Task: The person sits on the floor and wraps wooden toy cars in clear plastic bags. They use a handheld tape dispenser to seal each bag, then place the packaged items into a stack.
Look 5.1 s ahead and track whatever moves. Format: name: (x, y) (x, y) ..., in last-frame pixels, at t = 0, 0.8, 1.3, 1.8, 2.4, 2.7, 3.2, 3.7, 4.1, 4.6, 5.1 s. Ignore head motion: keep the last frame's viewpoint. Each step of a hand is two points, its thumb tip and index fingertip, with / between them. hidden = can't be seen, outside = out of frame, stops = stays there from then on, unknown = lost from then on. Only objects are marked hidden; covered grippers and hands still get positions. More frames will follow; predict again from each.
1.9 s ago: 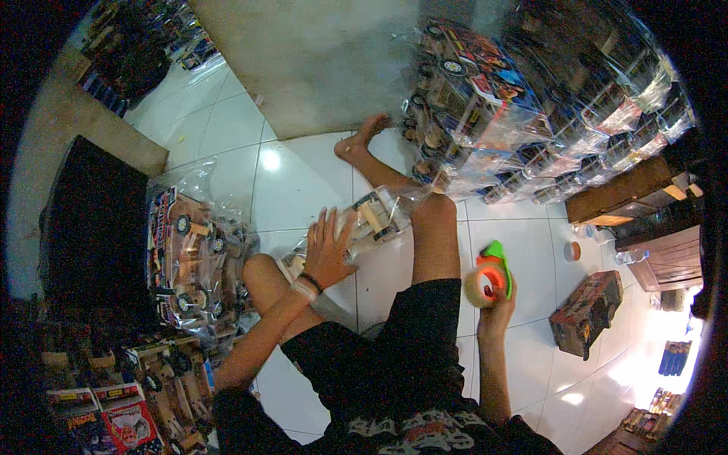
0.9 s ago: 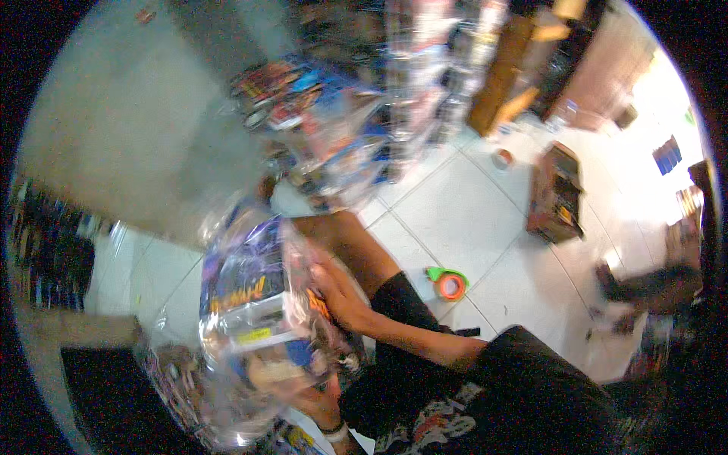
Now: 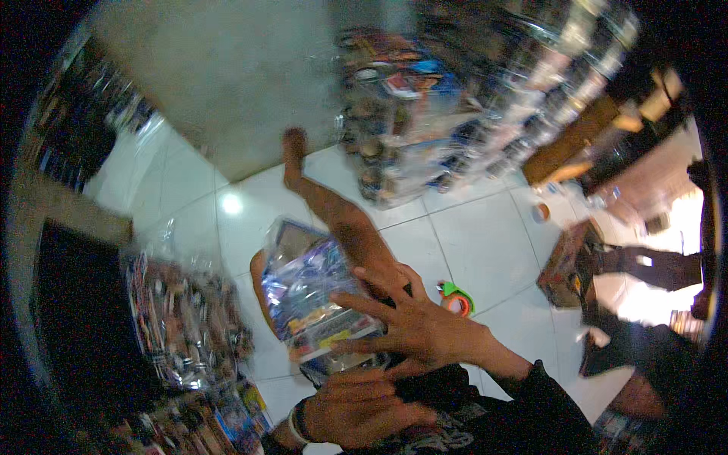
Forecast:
blue Booyah toy truck in clear plastic bag: (318, 298) (317, 282) (319, 288) (342, 284) (360, 283) (355, 288) (327, 288) (283, 304) (287, 310) stops
green and orange tape dispenser: (455, 300) (455, 300) (455, 300) (408, 310) (199, 326) (228, 283) (371, 238) (359, 269) (408, 295) (438, 277) (439, 277)
left hand: (405, 420)/(399, 365) (279, 287)/(282, 265) (256, 279)/(299, 268) (276, 234)/(298, 230) (263, 256)/(278, 237) (272, 238)/(284, 222) (269, 249)/(295, 249) (330, 313)/(300, 284) (348, 328)/(302, 310) (246, 253)/(233, 247) (227, 254)/(212, 240)
right hand: (383, 372)/(342, 348) (279, 253)/(305, 238) (442, 221)/(446, 226) (460, 255)/(458, 254) (240, 284)/(218, 300) (264, 264)/(234, 281) (422, 213)/(396, 199) (400, 245)/(361, 239) (415, 276)/(392, 280) (444, 277)/(447, 264) (348, 206)/(342, 188)

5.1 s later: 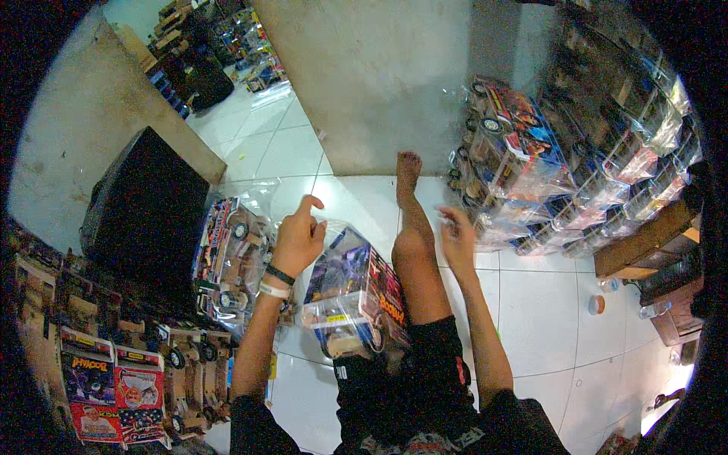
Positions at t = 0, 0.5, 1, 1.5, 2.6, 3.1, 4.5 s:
blue Booyah toy truck in clear plastic bag: (353, 296) (355, 302) (359, 303) (356, 317) (357, 316) (361, 317) (405, 319)
green and orange tape dispenser: (487, 329) (488, 329) (489, 328) (489, 328) (489, 328) (489, 328) (301, 274)
left hand: (322, 224)/(315, 207) (328, 265)/(322, 258) (338, 250)/(313, 252) (316, 286)/(333, 261) (355, 332)/(335, 300) (367, 339)/(352, 289) (441, 353)/(424, 299)
right hand: (439, 231)/(439, 214) (314, 226)/(312, 223) (307, 228)/(306, 221) (330, 248)/(324, 243) (363, 299)/(348, 285) (373, 315)/(356, 304) (386, 248)/(366, 221)

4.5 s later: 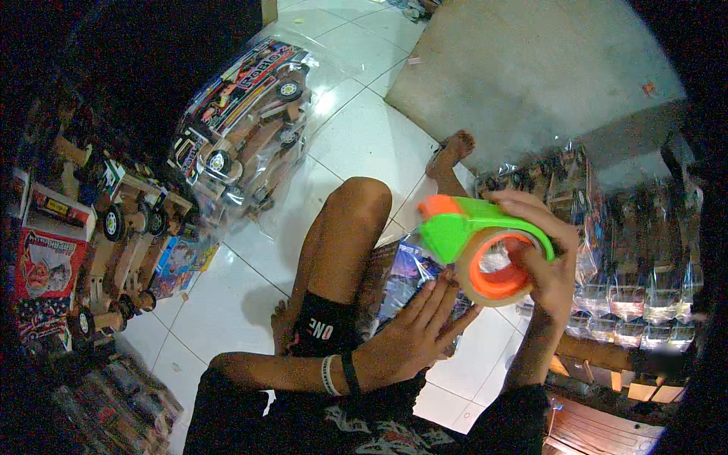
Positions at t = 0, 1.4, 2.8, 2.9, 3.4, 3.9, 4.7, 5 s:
blue Booyah toy truck in clear plastic bag: (407, 293) (393, 263) (389, 254) (391, 253) (411, 282) (450, 308) (438, 305) (435, 294)
green and orange tape dispenser: (487, 245) (488, 278) (456, 325) (449, 322) (434, 330) (449, 345) stops
left hand: (451, 355)/(475, 302) (408, 337)/(415, 286) (454, 319)/(436, 282) (459, 322)/(447, 277) (383, 230)/(389, 227) (429, 261)/(438, 250) (394, 219)/(388, 208) (374, 188)/(363, 190)
right hand: (513, 251)/(504, 208) (502, 308)/(484, 290) (464, 324)/(460, 309) (455, 326)/(457, 312) (432, 337)/(443, 327) (469, 324)/(486, 314) (483, 346)/(507, 322) (477, 339)/(499, 312)

